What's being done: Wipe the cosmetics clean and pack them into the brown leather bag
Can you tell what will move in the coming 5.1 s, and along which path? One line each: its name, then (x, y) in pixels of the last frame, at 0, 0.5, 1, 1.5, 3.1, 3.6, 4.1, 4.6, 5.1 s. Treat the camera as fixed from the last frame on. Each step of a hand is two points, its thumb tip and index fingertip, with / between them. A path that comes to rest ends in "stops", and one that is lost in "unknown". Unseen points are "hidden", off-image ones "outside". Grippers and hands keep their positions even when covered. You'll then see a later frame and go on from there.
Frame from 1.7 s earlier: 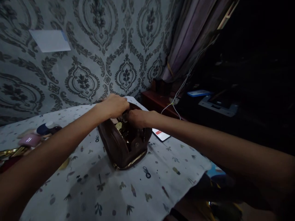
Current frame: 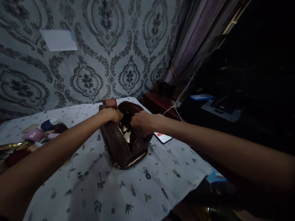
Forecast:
left hand: (118, 132)/(120, 122) (117, 132)/(119, 121) (116, 121)/(120, 117) (115, 121)/(121, 115) unknown
right hand: (142, 134)/(136, 129) (136, 126)/(127, 124) (133, 122)/(133, 121) (129, 122)/(127, 119) (129, 124)/(130, 124) (129, 123)/(130, 124) (129, 124)/(130, 124) (131, 123)/(130, 124) (132, 120)/(128, 122)

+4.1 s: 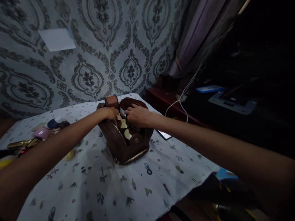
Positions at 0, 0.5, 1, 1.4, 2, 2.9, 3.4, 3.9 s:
white wipe: hidden hidden hidden hidden hidden (96, 117) (77, 171) (84, 186)
left hand: (116, 128)/(117, 120) (118, 128)/(119, 122) (125, 136)/(129, 134) (124, 133)/(128, 133) (124, 117)/(122, 118) (107, 90)/(103, 97) (88, 155)/(83, 161) (94, 169)/(89, 178)
right hand: (129, 120)/(131, 120) (131, 119)/(130, 120) (132, 116)/(128, 119) (132, 117)/(127, 119) (134, 136)/(137, 134) (149, 148)/(140, 145) (152, 129)/(151, 116) (139, 118)/(139, 104)

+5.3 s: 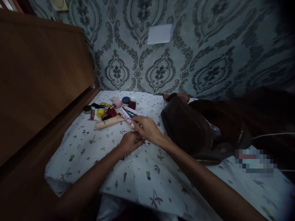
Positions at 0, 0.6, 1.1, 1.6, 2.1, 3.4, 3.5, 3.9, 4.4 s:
white wipe: hidden hidden (129, 134) (116, 125) (96, 121) (129, 108) (129, 108) (129, 115) (126, 127)
dark red bottle with white cap: (132, 104) (132, 104) (132, 104) (132, 104) (132, 104) (133, 105) (134, 105) (137, 111) (141, 133)
left hand: (143, 142)/(142, 144) (137, 143)/(140, 140) (128, 135)/(133, 131) (119, 114)/(120, 115) (92, 111)/(93, 110) (138, 101)/(133, 98) (139, 99)/(133, 98) (141, 102)/(136, 102) (131, 105)/(131, 109)

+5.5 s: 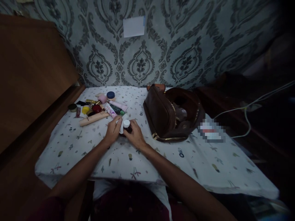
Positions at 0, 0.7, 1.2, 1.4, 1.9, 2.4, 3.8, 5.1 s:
white wipe: (121, 127) (117, 121) (122, 124) (124, 125) (126, 127) (126, 127) (123, 124) (126, 128)
dark red bottle with white cap: (126, 128) (125, 129) (127, 127) (128, 127) (131, 127) (131, 127) (131, 124) (153, 117)
left hand: (121, 119)/(123, 124) (115, 116)/(115, 122) (120, 118)/(121, 122) (122, 120)/(124, 125) (126, 124)/(128, 124) (126, 125)/(127, 128) (126, 129)/(123, 123) (129, 130)/(131, 130)
right hand: (123, 129)/(124, 126) (124, 127)/(124, 121) (125, 125)/(124, 120) (128, 123)/(127, 120) (131, 120)/(129, 116) (133, 118)/(131, 119) (131, 121)/(130, 120) (163, 109)/(165, 112)

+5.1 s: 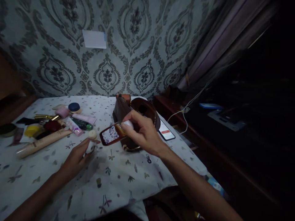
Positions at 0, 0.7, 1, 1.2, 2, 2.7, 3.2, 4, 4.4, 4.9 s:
white wipe: (91, 147) (145, 147) (144, 147) (145, 149) hidden hidden hidden hidden hidden hidden
dark red bottle with white cap: (114, 133) (150, 113) (152, 123) (150, 124) (146, 125) (147, 127) (146, 131) (147, 131) hidden hidden
left hand: (94, 149)/(97, 147) (140, 151)/(145, 131) (137, 155)/(150, 139) (134, 156)/(150, 139) (135, 156)/(149, 140) (135, 154)/(149, 138) (135, 154)/(148, 139) (134, 154)/(148, 138) (130, 155)/(145, 140) (129, 155)/(144, 141)
right hand: (121, 125)/(125, 127) (154, 109)/(153, 109) (154, 112)/(161, 115) (150, 117)/(155, 118) (150, 118)/(149, 124) (151, 121)/(147, 123) (148, 129)/(147, 130) (150, 128)/(148, 129) (149, 129)/(146, 127) (148, 131)/(148, 129)

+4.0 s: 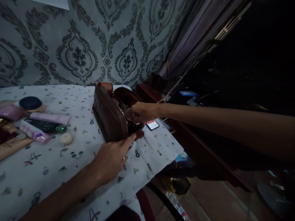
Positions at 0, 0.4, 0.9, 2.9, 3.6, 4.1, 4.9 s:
brown leather bag: (117, 114) (122, 114) stops
left hand: (121, 154)/(135, 134) (117, 155)/(131, 135) (116, 155)/(130, 136) (114, 149)/(128, 135) (112, 152)/(128, 136) stops
right hand: (136, 122)/(134, 123) (136, 123)/(132, 121) (134, 126)/(134, 124) (115, 102)/(114, 102) (128, 101)/(125, 103) (126, 112)/(121, 103) (126, 110)/(121, 104)

